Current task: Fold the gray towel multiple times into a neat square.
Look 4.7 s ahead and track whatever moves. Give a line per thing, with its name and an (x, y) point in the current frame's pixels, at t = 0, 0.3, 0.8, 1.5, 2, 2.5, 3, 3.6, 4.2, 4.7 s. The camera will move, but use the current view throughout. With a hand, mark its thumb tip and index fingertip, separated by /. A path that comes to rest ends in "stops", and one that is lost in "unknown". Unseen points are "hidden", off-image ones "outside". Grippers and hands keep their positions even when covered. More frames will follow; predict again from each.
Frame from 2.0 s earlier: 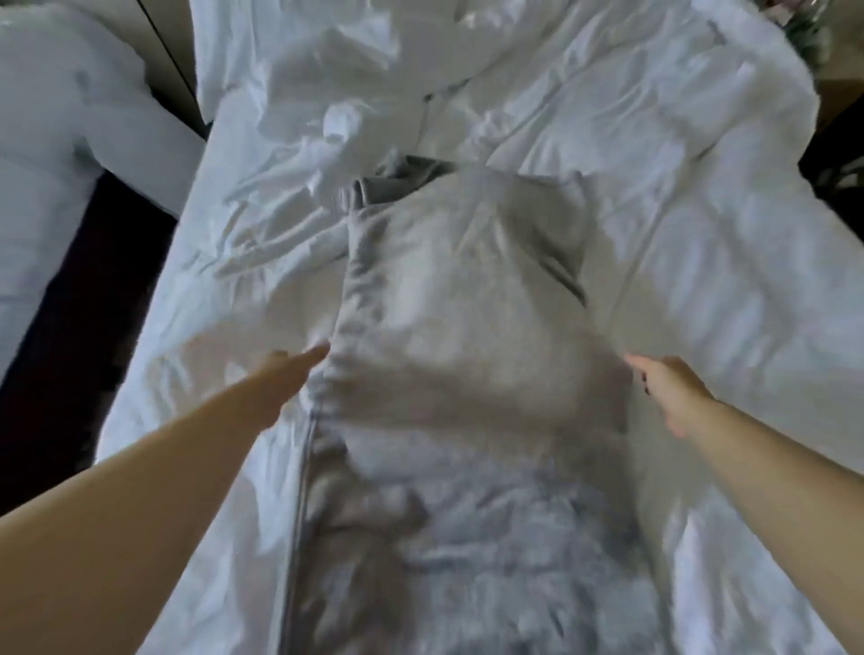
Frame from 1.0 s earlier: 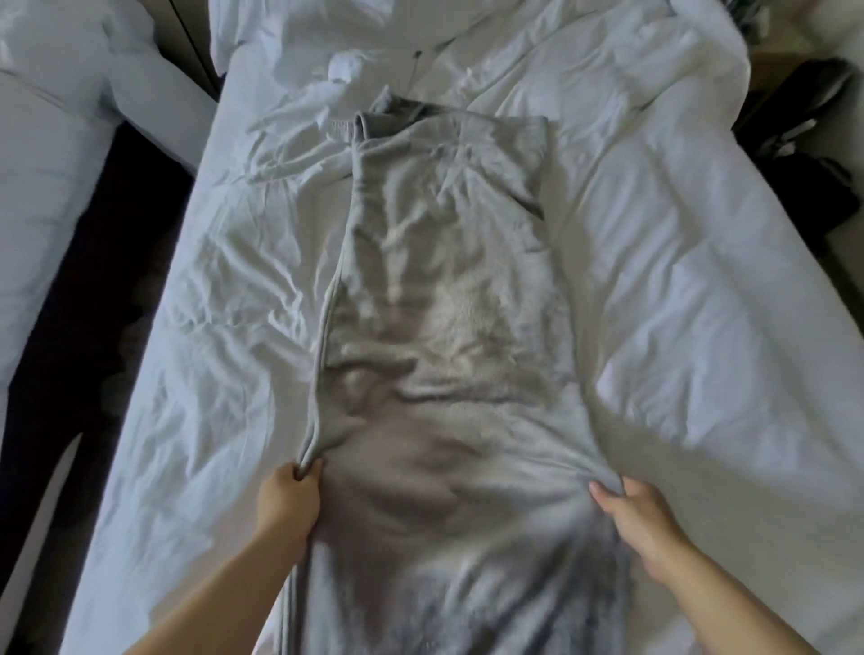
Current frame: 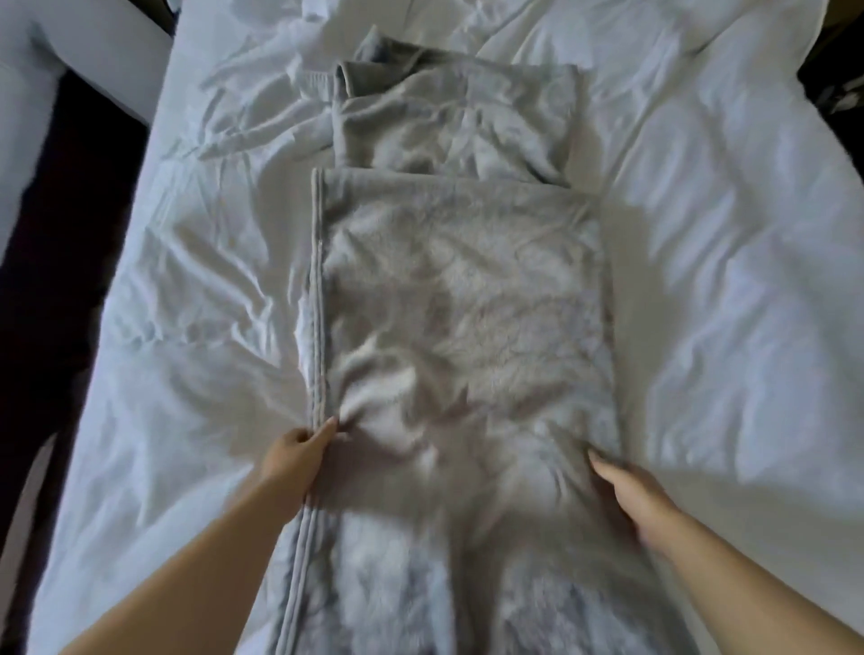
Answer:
gray towel: (466, 365) (464, 390) (464, 348) (489, 312) outside outside outside outside (479, 609) (470, 570)
left hand: (336, 416)/(330, 453) (311, 500)/(311, 540) (314, 377)/(292, 397) (163, 353)/(195, 386) outside outside outside outside outside outside
right hand: (579, 451)/(583, 466) (601, 542)/(598, 559) (620, 378)/(634, 399) (801, 376)/(784, 377) outside outside outside outside outside outside

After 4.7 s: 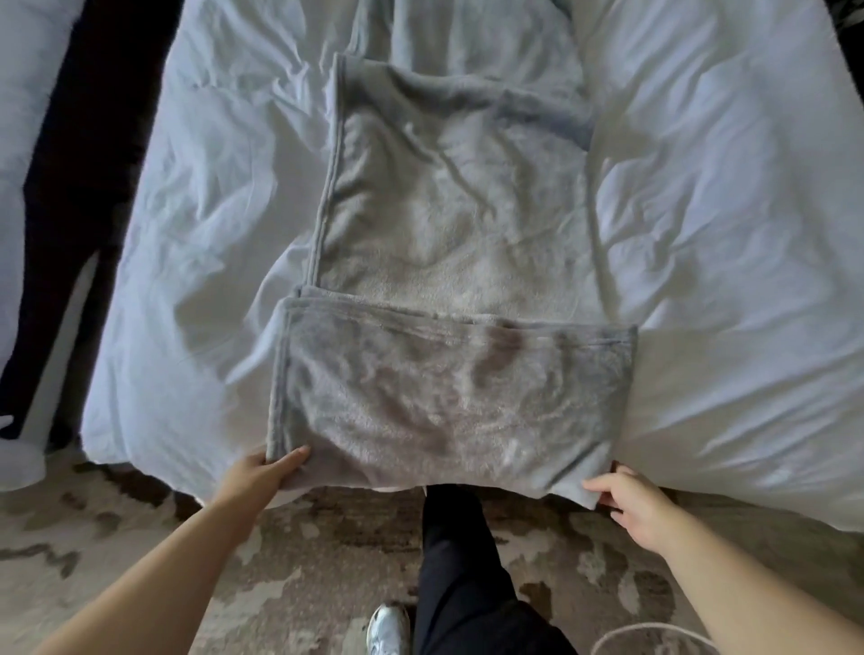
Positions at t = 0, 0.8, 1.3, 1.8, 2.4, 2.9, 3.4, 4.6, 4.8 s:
gray towel: (456, 257) (468, 344) (455, 442) (466, 291) (462, 226) (461, 231) (473, 212) (434, 363) (439, 323)
left hand: (307, 447)/(300, 452) (87, 536)/(98, 522) (110, 651)/outside (179, 297)/(193, 312) (289, 368)/(290, 363) (301, 386)/(302, 401) (198, 289)/(202, 297) (167, 392)/(187, 368) (233, 400)/(244, 394)
right hand: (579, 485)/(581, 471) outside outside (780, 381)/(769, 385) (604, 393)/(601, 396) (599, 429)/(592, 435) (736, 363)/(728, 364) (715, 442)/(693, 438) (643, 437)/(638, 445)

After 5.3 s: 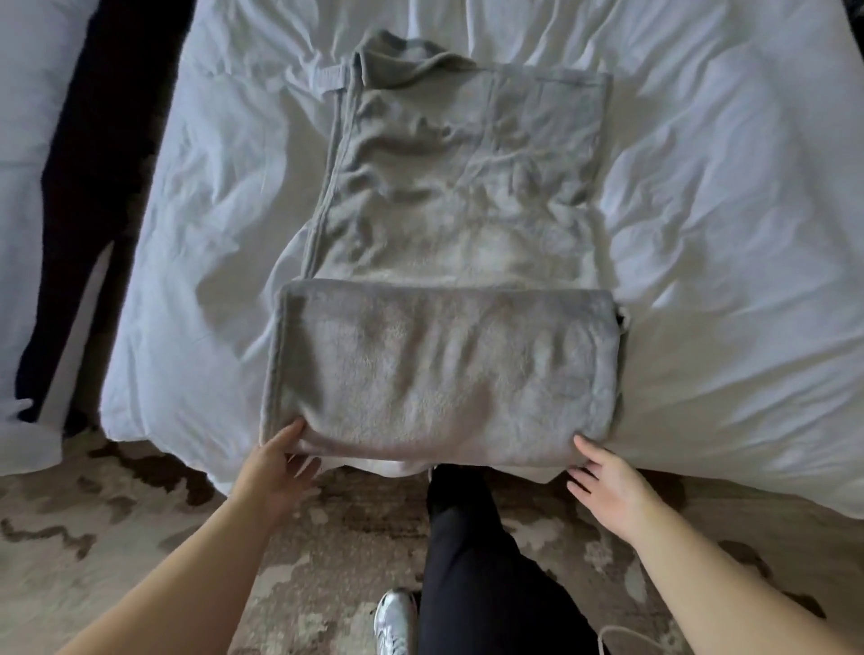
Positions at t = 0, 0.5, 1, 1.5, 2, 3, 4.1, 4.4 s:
gray towel: (452, 277) (451, 290) outside outside (496, 168) (491, 323) (475, 281) (476, 277)
left hand: (307, 422)/(304, 423) (282, 394)/(292, 393) outside unknown
right hand: (567, 435)/(570, 436) (601, 419)/(598, 414) outside unknown

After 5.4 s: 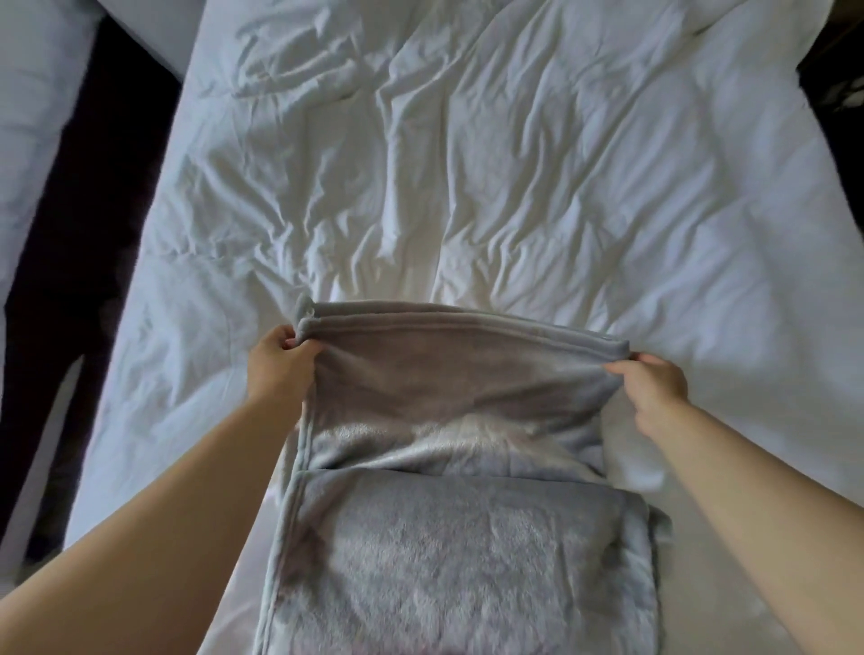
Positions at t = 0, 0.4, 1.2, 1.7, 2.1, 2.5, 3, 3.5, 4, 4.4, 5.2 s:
gray towel: (459, 493) (464, 628) (446, 650) (460, 642) (443, 582) (446, 577) (445, 594) (427, 586) (419, 555) (413, 560) (423, 608)
left hand: (316, 344)/(312, 347) (233, 510)/(235, 515) (248, 654)/(210, 649) outside/(273, 598) (412, 531)/(389, 486) (401, 539)/(370, 492) (393, 535)/(375, 494) (335, 541)/(325, 495) (342, 523)/(331, 487) (344, 523)/(335, 487) (472, 567)/(467, 510)
right hand: (603, 361)/(609, 352) (701, 534)/(703, 527) outside outside/(666, 642) (444, 531)/(447, 485) (497, 533)/(509, 489) (509, 532)/(535, 485) (387, 542)/(399, 487) (388, 524)/(399, 481) (388, 523)/(399, 481) (549, 532)/(563, 488)

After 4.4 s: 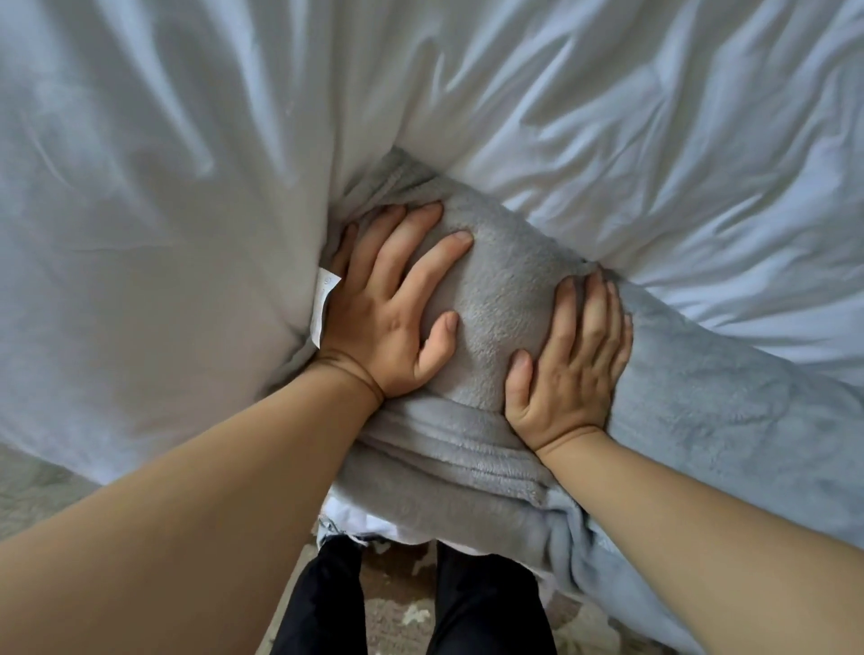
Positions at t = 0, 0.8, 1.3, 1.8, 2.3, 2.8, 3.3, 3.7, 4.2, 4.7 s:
gray towel: (574, 412) (653, 517) (584, 443) (576, 449) (662, 514) (711, 581) hidden outside (622, 620) (533, 561)
left hand: (456, 300)/(453, 231) (806, 487)/outside (663, 468)/(681, 387) (668, 472)/(667, 388) (729, 540)/(732, 460) (741, 618)/(716, 539) unknown
right hand: (522, 336)/(571, 275) outside (794, 448)/(825, 397) (790, 449)/(819, 398) outside outside unknown

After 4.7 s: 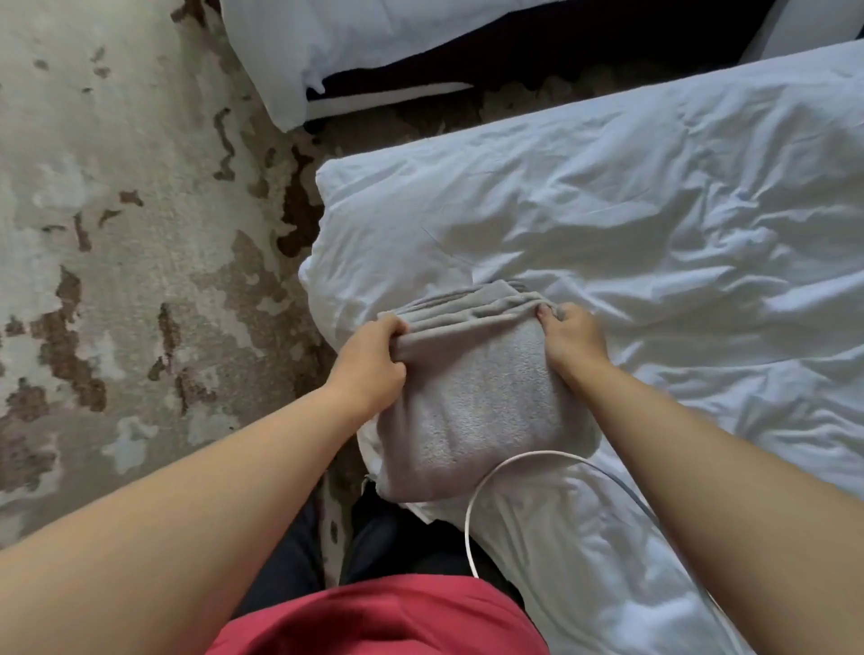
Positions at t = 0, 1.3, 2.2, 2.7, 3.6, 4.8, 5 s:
gray towel: (475, 392) (458, 373) (475, 387) (468, 387) (477, 386) (462, 376) (457, 382)
left hand: (395, 364)/(414, 339) (439, 367)/(450, 329) (481, 362)/(509, 339) (513, 365)/(549, 348) (499, 362)/(519, 344) (512, 339)/(545, 331) (523, 365)/(557, 366)
right hand: (541, 301)/(542, 325) (486, 353)/(491, 314) (570, 373)/(612, 345) (525, 405)/(572, 412) (509, 399)/(544, 410) (501, 439)/(529, 461) (472, 446)/(503, 473)

